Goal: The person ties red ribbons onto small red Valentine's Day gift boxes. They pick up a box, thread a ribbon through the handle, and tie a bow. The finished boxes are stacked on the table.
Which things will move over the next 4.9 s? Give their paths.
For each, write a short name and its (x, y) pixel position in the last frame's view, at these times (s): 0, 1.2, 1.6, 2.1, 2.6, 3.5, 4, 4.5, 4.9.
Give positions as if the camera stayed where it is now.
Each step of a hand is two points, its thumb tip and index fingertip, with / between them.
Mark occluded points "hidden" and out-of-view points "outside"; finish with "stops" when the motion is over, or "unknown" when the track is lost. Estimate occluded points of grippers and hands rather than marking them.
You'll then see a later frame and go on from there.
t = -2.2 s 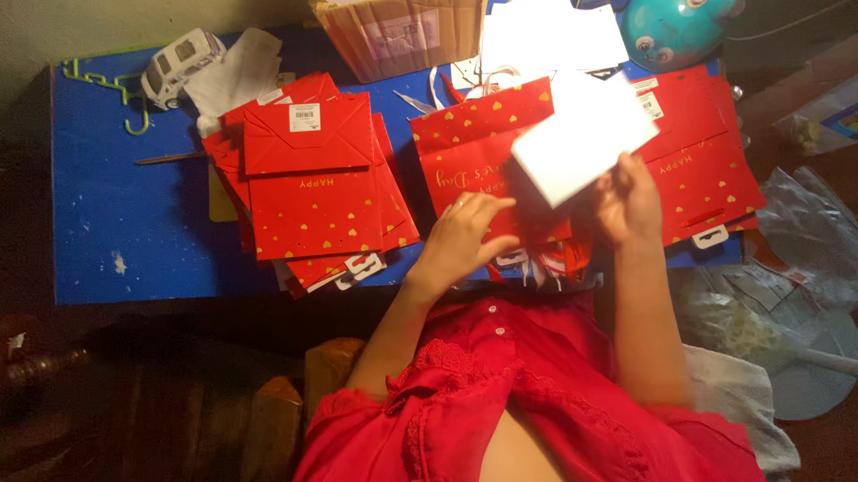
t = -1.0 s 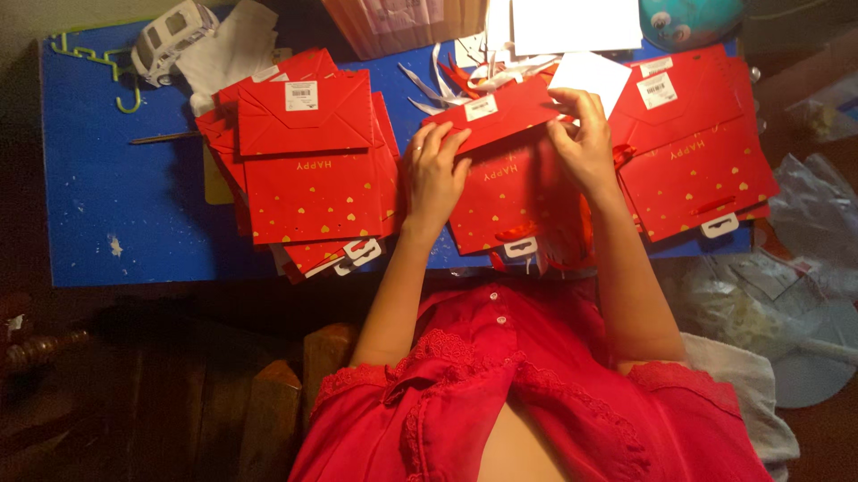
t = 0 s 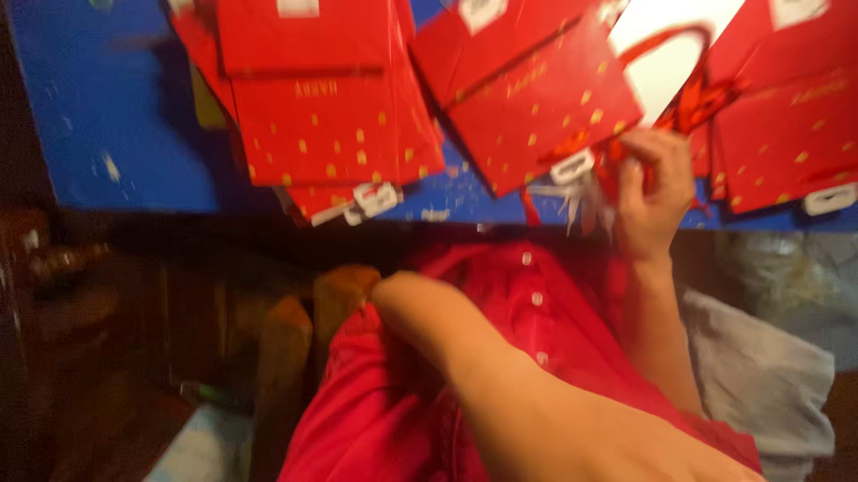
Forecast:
red Valentine's gift bag: (526, 83) (550, 73) (545, 75) stops
red satin ribbon: (570, 145) (584, 139) (591, 130) (590, 126) (578, 123) (560, 113) (556, 104) stops
left hand: outside (571, 144)/(561, 145) (585, 147)/(581, 138) (582, 136)/(583, 135) (564, 128)/(561, 120) (569, 117)/(571, 114) (586, 122)/(583, 99) (583, 115)/(580, 108) (575, 111)/(573, 111)
right hand: (630, 155)/(627, 141) (616, 159)/(626, 138) (613, 134)/(614, 118) (600, 131)/(601, 114) (592, 133)/(593, 119) (599, 129)/(593, 127) (597, 130)/(592, 129) (601, 129)/(595, 126) (602, 128)/(597, 121)

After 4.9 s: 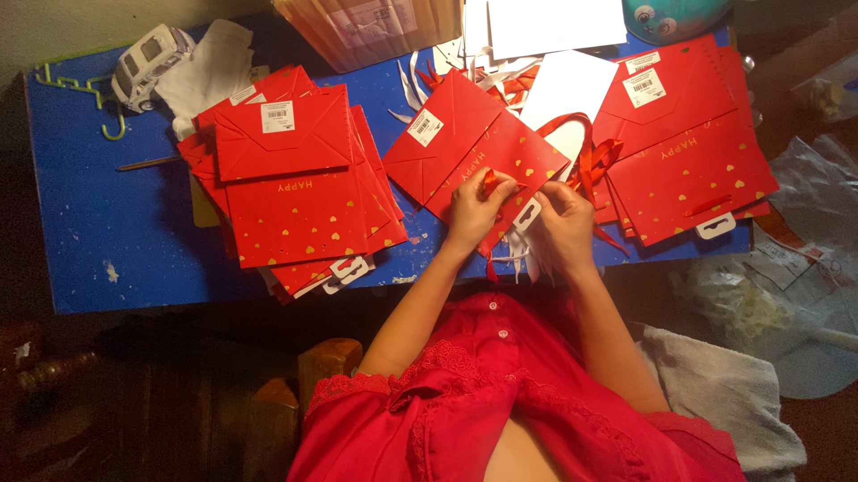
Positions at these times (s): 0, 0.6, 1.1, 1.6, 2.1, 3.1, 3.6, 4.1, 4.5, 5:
red satin ribbon: (492, 182) (490, 177) (481, 173) (494, 174) (482, 177) (478, 157) (490, 159) (498, 172) stops
left hand: (512, 183)/(512, 183) (519, 188)/(513, 172) (508, 175)/(507, 176) (525, 186)/(518, 182) (518, 185)/(516, 178) (490, 209)/(451, 155) (499, 207)/(493, 184) (502, 209)/(502, 200) (505, 207)/(499, 201) (515, 216)/(501, 198)
right hand: (536, 193)/(531, 188) (534, 194)/(530, 191) (536, 192)/(532, 186) (536, 191)/(534, 187) (536, 188)/(534, 185) (537, 194)/(532, 182) (509, 215)/(506, 189) (518, 208)/(516, 193) (544, 198)/(545, 193) (528, 208)/(526, 202)

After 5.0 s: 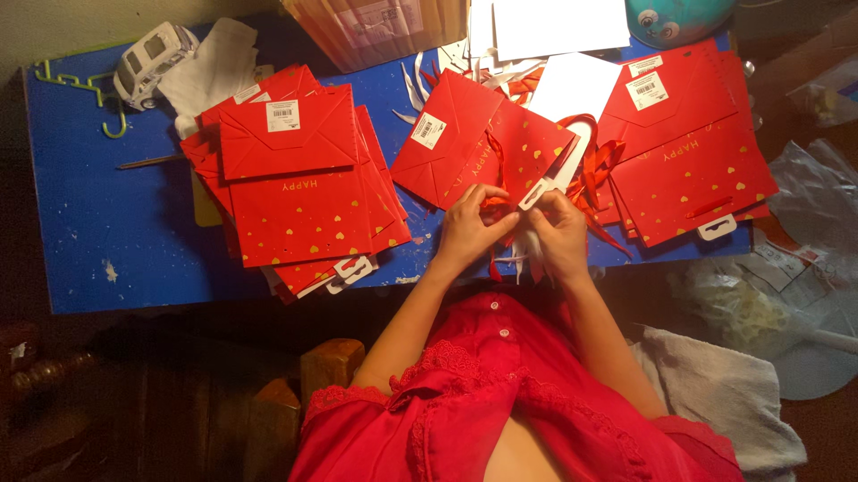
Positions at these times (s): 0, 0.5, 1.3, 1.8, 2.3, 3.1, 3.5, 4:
red satin ribbon: (500, 174) (500, 177) (499, 176) (498, 175) (493, 175) (481, 191) stops
right hand: (530, 209)/(528, 203) (552, 204)/(551, 201) (522, 212)/(527, 203) (524, 210)/(533, 197) (545, 207)/(549, 203) (533, 212)/(538, 204) (521, 208)/(527, 198) (522, 208)/(526, 191)

